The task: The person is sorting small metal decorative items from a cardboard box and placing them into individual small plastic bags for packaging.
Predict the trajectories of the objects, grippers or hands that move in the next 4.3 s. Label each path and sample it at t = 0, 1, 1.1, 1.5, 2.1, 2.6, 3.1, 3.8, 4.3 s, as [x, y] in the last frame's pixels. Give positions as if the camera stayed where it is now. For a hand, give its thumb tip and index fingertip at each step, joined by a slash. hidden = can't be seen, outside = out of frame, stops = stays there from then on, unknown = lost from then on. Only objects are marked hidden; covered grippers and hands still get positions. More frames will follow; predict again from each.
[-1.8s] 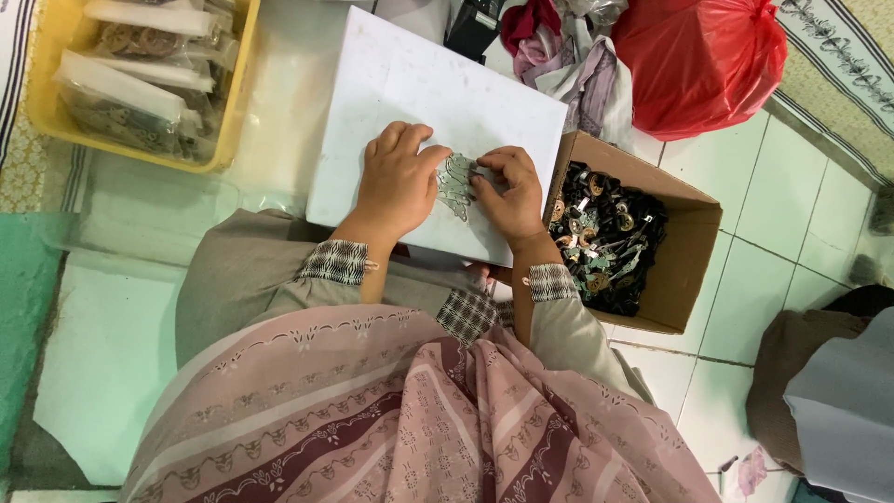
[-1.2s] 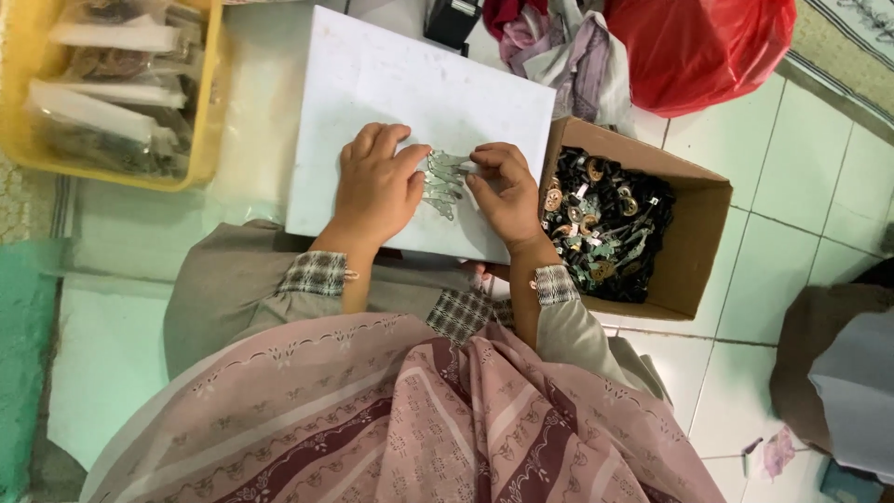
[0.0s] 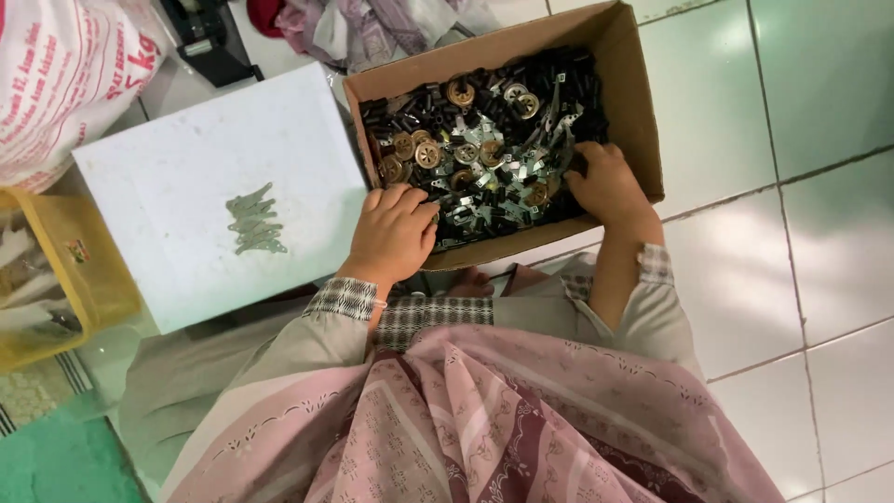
left hand: [436, 221]/[434, 209] [437, 229]/[437, 217] [436, 228]/[436, 218] [434, 229]/[434, 220] [434, 226]/[431, 215] [437, 227]/[429, 213] [439, 224]/[430, 211] [438, 214]/[431, 202] [339, 193]/[340, 188]
right hand: [573, 175]/[580, 150] [491, 203]/[480, 171] [481, 209]/[468, 182] [490, 198]/[477, 195] [516, 172]/[505, 168] [476, 178]/[466, 172] [481, 167]/[469, 160] [497, 155]/[493, 153] [389, 188]/[382, 179]

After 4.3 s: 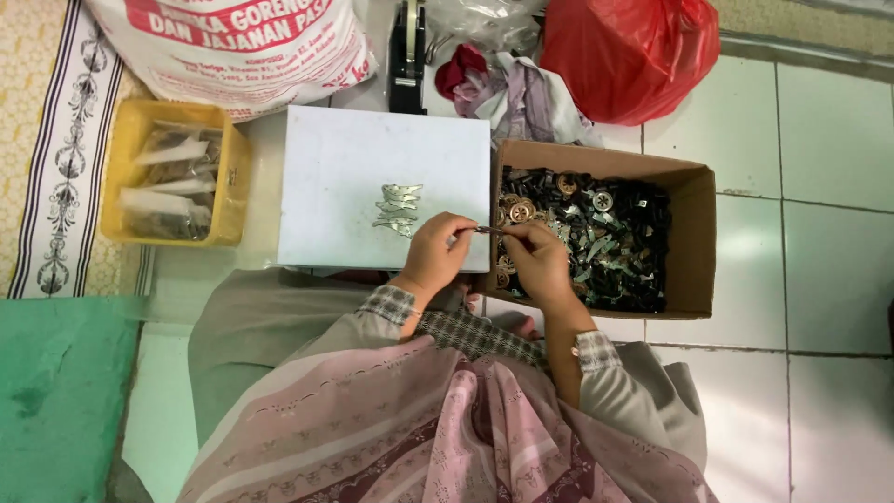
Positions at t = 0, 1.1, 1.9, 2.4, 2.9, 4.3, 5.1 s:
flat silver ornament 1: [487, 231] [432, 246] [375, 204] stops
flat silver ornament 2: hidden hidden hidden hidden [518, 249] [373, 153] [387, 151]
left hand: [470, 229]/[476, 224] [430, 247]/[441, 233] [530, 287]/[526, 271] [527, 279]/[530, 265] [509, 270]/[517, 250] [383, 180]/[389, 166] [460, 334]/[481, 317]
right hand: [505, 239]/[503, 231] [439, 256]/[432, 245] [587, 265]/[579, 243] [572, 271]/[575, 265] [532, 260]/[532, 249] [422, 169]/[415, 156] [570, 272]/[563, 261]

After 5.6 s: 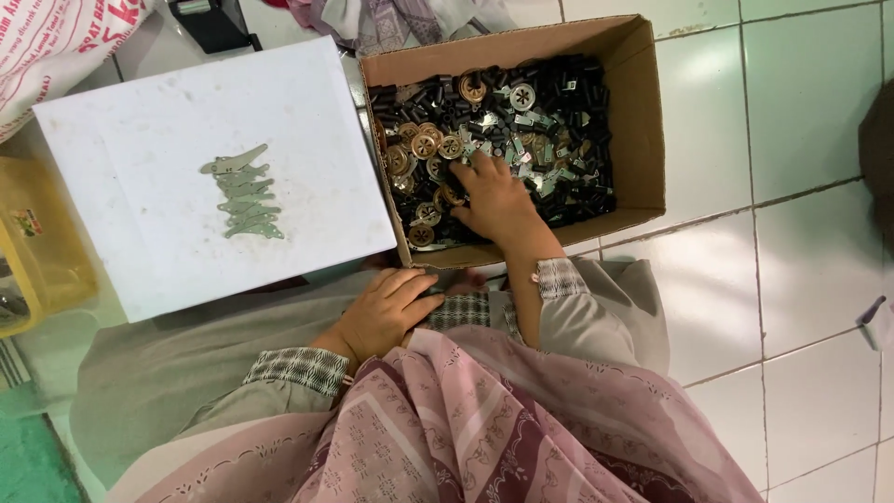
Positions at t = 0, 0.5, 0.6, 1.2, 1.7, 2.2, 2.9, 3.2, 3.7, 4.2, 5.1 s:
flat silver ornament 3: hidden hidden hidden hidden hidden hidden [477, 165] [441, 184] [357, 145] [328, 139] [337, 133]
left hand: [436, 323]/[441, 294] [439, 316]/[444, 294] [437, 304]/[447, 294] [459, 145]/[465, 140] [458, 145]/[463, 144] [469, 188]/[460, 180] [485, 180]/[478, 180] [388, 261]/[387, 238] [324, 221]/[312, 188] [266, 325]/[256, 322] [162, 270]/[156, 258]
right hand: [457, 213]/[457, 166] [527, 187]/[532, 169] [525, 179]/[526, 162] [521, 166]/[504, 167] [528, 156]/[506, 133] [527, 150]/[503, 133] [506, 176]/[501, 170] [451, 203]/[441, 198] [352, 151]/[351, 126] [306, 183]/[290, 172] [202, 176]/[203, 164]

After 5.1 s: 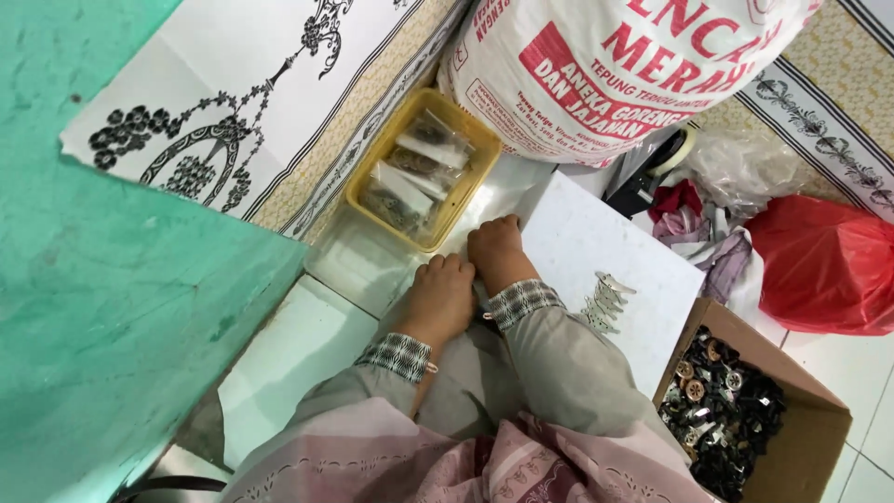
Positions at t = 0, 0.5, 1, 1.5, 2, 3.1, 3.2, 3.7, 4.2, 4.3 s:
small clear plastic bag: hidden hidden [518, 318] [549, 441] outside [644, 495] [649, 494] [651, 494] outside outside
left hand: [467, 289]/[465, 277] [470, 283]/[467, 275] [468, 285]/[468, 280] [541, 381]/[543, 383] [637, 495]/[640, 499] outside outside outside/[624, 501] outside outside
right hand: [488, 252]/[489, 246] [486, 241]/[486, 246] [561, 330]/[557, 329] [573, 500]/[570, 492] outside outside outside outside outside outside

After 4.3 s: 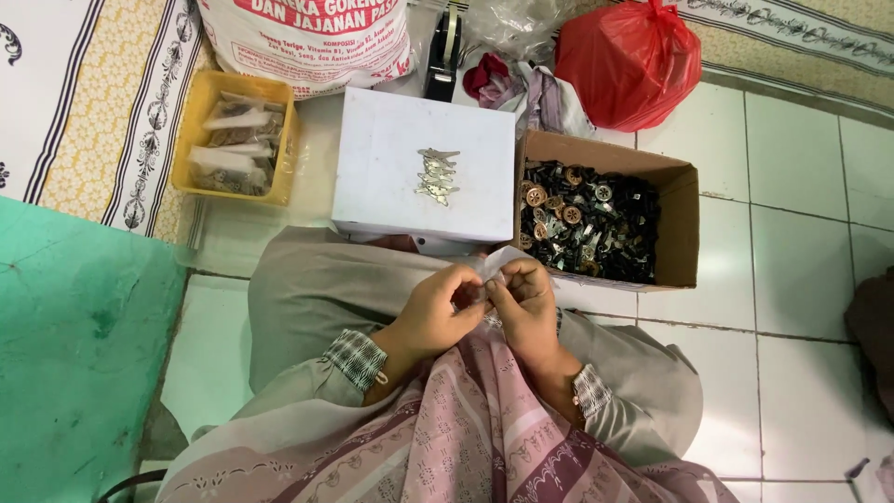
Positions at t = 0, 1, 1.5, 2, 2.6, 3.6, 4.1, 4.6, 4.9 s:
small clear plastic bag: [494, 271] [445, 267] [445, 282] [297, 261] [382, 268] [407, 263] [386, 282] [400, 283] [422, 281]
flat silver ornament 1: [434, 189] [434, 189] [434, 189] [434, 189] [434, 189] [434, 189] [434, 189] [441, 209] [443, 207]
flat silver ornament 3: [432, 196] [432, 196] [432, 196] [432, 196] [456, 212] hidden hidden hidden hidden
left hand: [486, 302]/[479, 278] [431, 277]/[447, 268] [418, 276]/[429, 276] [248, 261]/[288, 244] [378, 274]/[401, 262] [375, 248]/[399, 229] [340, 260]/[377, 240] [369, 291]/[403, 270] [391, 276]/[415, 264]
right hand: [492, 283]/[507, 269] [456, 306]/[442, 303] [447, 326]/[447, 319] [463, 210]/[467, 194] [468, 219]/[469, 215] [440, 246]/[436, 235] [455, 217]/[462, 203] [456, 217]/[459, 212] [455, 218]/[458, 216]

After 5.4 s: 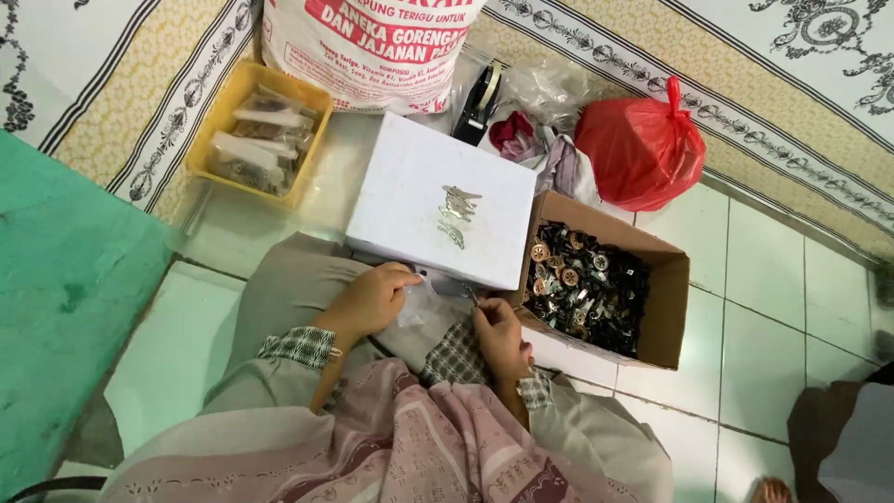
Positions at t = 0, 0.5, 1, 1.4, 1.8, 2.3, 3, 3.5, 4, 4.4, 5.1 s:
small clear plastic bag: [425, 298] [435, 296] [447, 317] [440, 311] [466, 314] [452, 306] [433, 267] [428, 264] [433, 278] [452, 283] [435, 290]
flat silver ornament 1: [471, 293] [495, 372] [470, 374] hidden hidden hidden hidden hidden hidden hidden hidden
flat silver ornament 4: [454, 218] [454, 218] [454, 218] [454, 218] [454, 218] [454, 218] [467, 217] [464, 221] [451, 255] hidden hidden
left hand: [398, 289]/[421, 282] [428, 325]/[451, 311] [432, 356]/[457, 347] [426, 352]/[454, 339] [444, 316]/[473, 305] [424, 313]/[452, 302] [407, 259]/[435, 247] [402, 250]/[427, 239] [419, 269]/[443, 253] [431, 263]/[458, 253] [408, 279]/[436, 264]
right hand: [474, 311]/[476, 308] [481, 365]/[482, 362] [459, 367]/[463, 361] [442, 367]/[444, 349] [474, 343]/[474, 339] [458, 326]/[455, 320] [465, 236]/[479, 222] [474, 234]/[473, 232] [458, 271]/[451, 267] [487, 280]/[486, 266] [459, 250]/[456, 245]

